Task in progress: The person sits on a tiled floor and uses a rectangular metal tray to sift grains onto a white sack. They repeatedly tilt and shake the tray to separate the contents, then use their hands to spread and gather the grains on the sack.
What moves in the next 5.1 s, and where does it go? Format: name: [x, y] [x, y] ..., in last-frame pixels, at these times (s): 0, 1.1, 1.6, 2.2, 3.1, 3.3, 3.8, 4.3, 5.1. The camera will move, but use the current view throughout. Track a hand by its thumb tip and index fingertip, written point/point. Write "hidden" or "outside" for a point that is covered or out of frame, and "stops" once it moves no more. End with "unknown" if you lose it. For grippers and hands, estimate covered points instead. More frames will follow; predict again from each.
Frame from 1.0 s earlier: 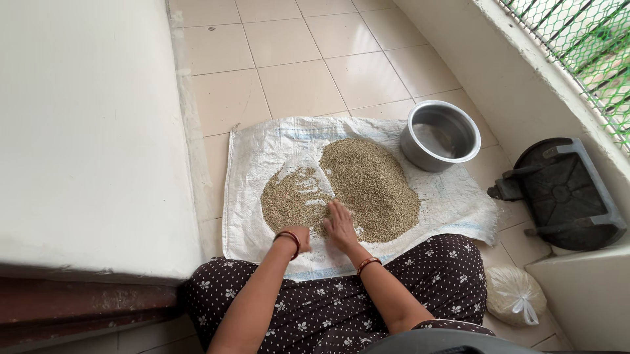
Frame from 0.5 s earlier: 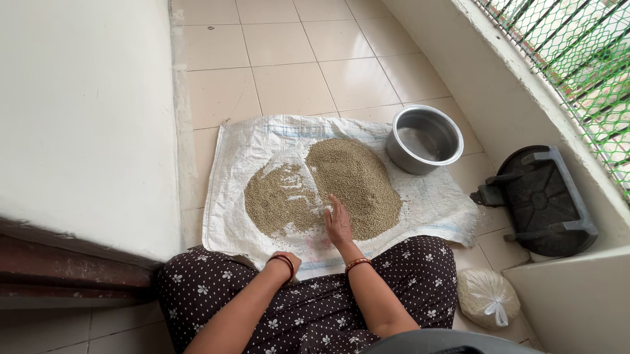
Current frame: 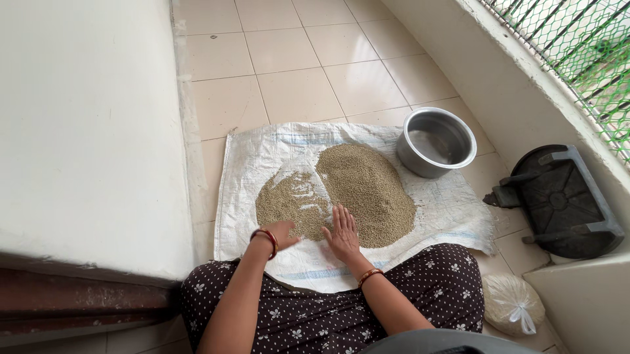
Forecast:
pile of grains: [290, 206] [290, 213] [292, 213] [299, 212] [295, 215] [300, 216] [300, 215] [297, 214] [290, 211]
left hand: [297, 240]/[291, 228] [275, 188]/[281, 188] [279, 189]/[284, 192] [292, 206]/[292, 200] [292, 205]/[292, 201] [292, 206]/[292, 202] [293, 206]/[292, 202] [293, 205]/[292, 202] [290, 199]/[287, 195]
right hand: [323, 227]/[335, 207] [290, 190]/[295, 172] [312, 207]/[316, 190] [334, 204]/[338, 190] [301, 221]/[306, 202] [325, 201]/[328, 189] [323, 213]/[328, 201] [303, 221]/[313, 200] [281, 238]/[289, 214]

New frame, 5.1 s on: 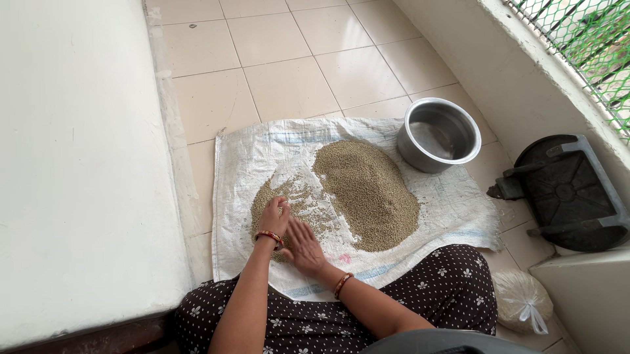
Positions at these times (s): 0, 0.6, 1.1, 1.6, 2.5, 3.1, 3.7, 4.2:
left hand: [286, 205]/[282, 201] [268, 202]/[259, 194] [243, 217]/[237, 199] [250, 212]/[242, 196] [266, 211]/[260, 199] [270, 214]/[264, 201] [279, 220]/[275, 206] [280, 219]/[275, 206]
right hand: [280, 249]/[287, 222] [273, 264]/[274, 236] [289, 247]/[298, 223] [314, 217]/[316, 212] [433, 198]/[440, 190] [345, 199]/[339, 184] [336, 199]/[330, 188] [289, 233]/[289, 213]

